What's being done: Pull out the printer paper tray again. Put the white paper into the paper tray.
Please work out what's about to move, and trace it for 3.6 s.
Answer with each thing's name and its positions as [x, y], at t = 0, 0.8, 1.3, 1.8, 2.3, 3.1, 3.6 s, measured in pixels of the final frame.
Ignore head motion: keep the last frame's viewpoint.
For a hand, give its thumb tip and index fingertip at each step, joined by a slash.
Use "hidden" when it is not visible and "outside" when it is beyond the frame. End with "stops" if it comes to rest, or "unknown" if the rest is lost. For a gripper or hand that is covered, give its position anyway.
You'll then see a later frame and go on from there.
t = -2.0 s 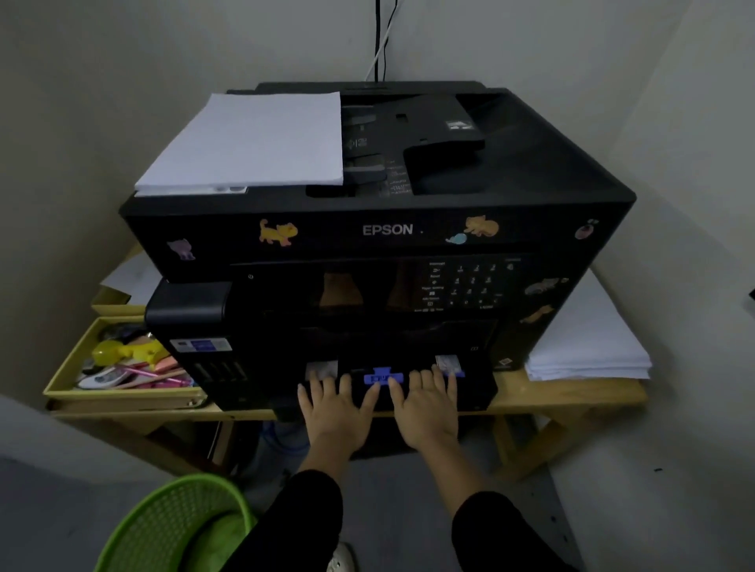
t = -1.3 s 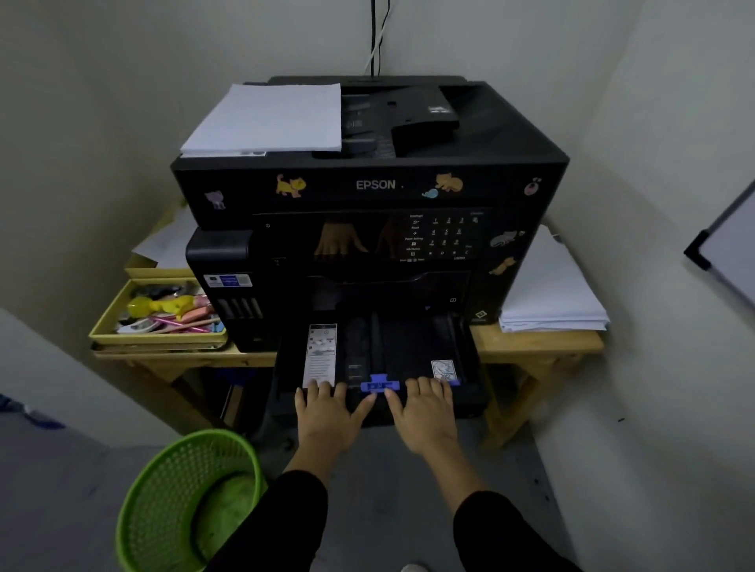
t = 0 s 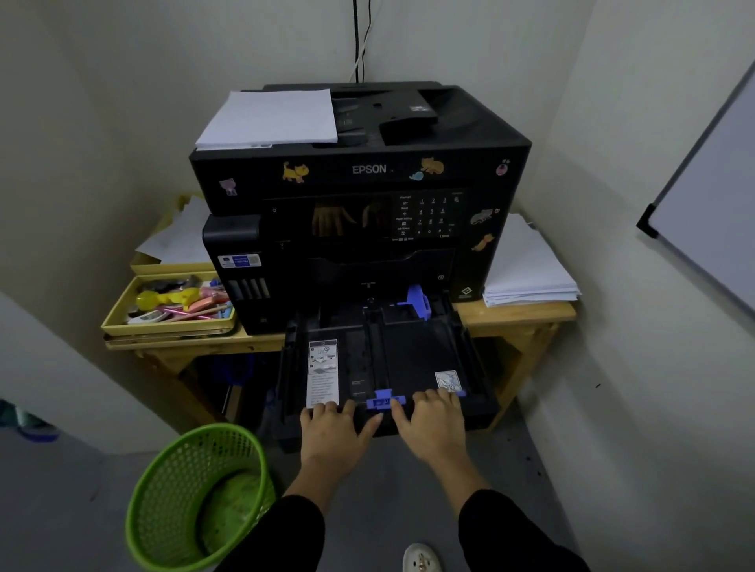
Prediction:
black printer paper tray: [380, 366] [376, 382] stops
stack of white paper: [274, 118] [274, 118] [277, 117] [276, 117] [284, 73] [266, 15] [277, 14]
left hand: [376, 414]/[349, 400] [335, 155]/[304, 146] [268, 122]/[257, 117] [271, 110]/[254, 118] [234, 63]/[225, 72] [218, 49]/[220, 53] [215, 35]/[217, 42]
right hand: [396, 396]/[415, 402] [372, 158]/[378, 147] [339, 102]/[336, 105] [318, 99]/[324, 102] [329, 53]/[331, 56] [320, 41]/[331, 23] [331, 43]/[333, 34]

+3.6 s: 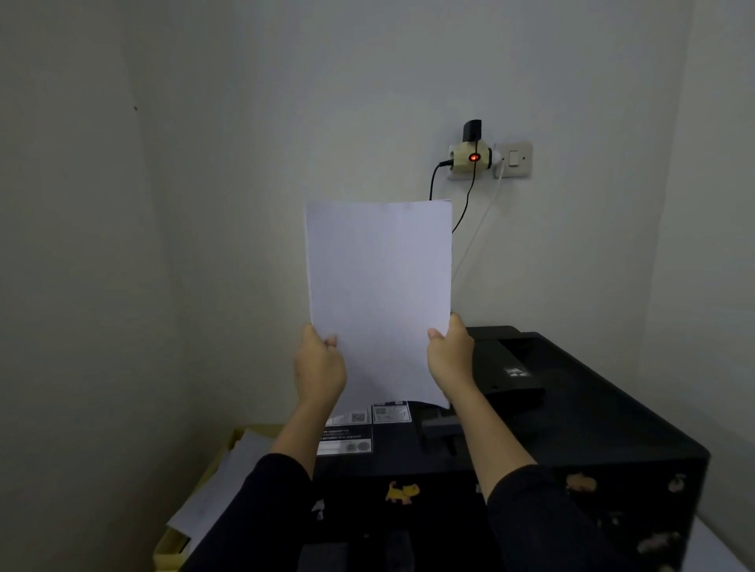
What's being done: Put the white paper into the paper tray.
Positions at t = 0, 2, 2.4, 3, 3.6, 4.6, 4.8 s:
stack of white paper: [380, 304] hidden outside outside outside outside outside

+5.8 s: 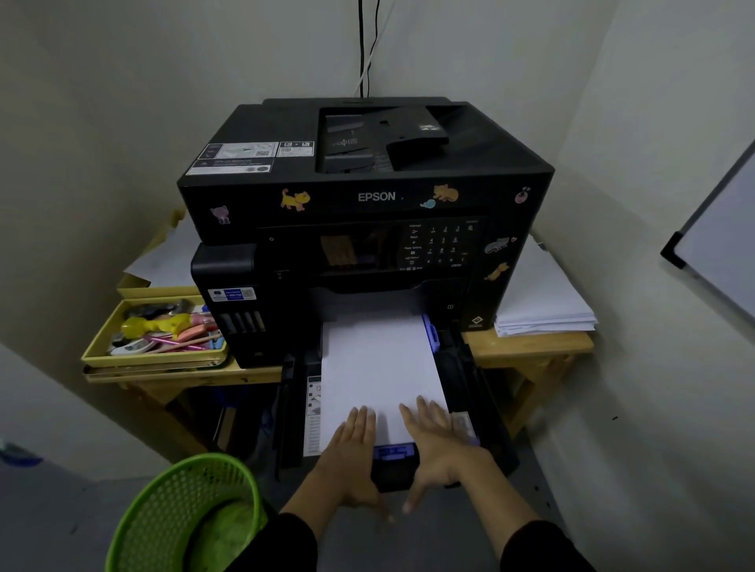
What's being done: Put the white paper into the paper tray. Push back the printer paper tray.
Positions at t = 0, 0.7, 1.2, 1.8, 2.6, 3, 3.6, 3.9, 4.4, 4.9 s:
black printer paper tray: [387, 405] [385, 387] [381, 377] [381, 378] [375, 316] [377, 310] [377, 314] [377, 311] [376, 309] [381, 313]
left hand: [396, 509]/[371, 404] [366, 455]/[366, 387] [360, 438]/[340, 375] [351, 367]/[339, 421] [320, 276]/[332, 302] [321, 261]/[335, 287] [319, 275]/[327, 304] [321, 281]/[324, 306] [318, 278]/[328, 296] [337, 284]/[318, 314]
right hand: [408, 506]/[401, 402] [421, 444]/[400, 387] [409, 430]/[408, 376] [435, 369]/[485, 429] [432, 271]/[443, 317] [438, 274]/[447, 318] [434, 276]/[438, 306] [432, 276]/[433, 297] [428, 276]/[430, 295] [432, 278]/[455, 290]

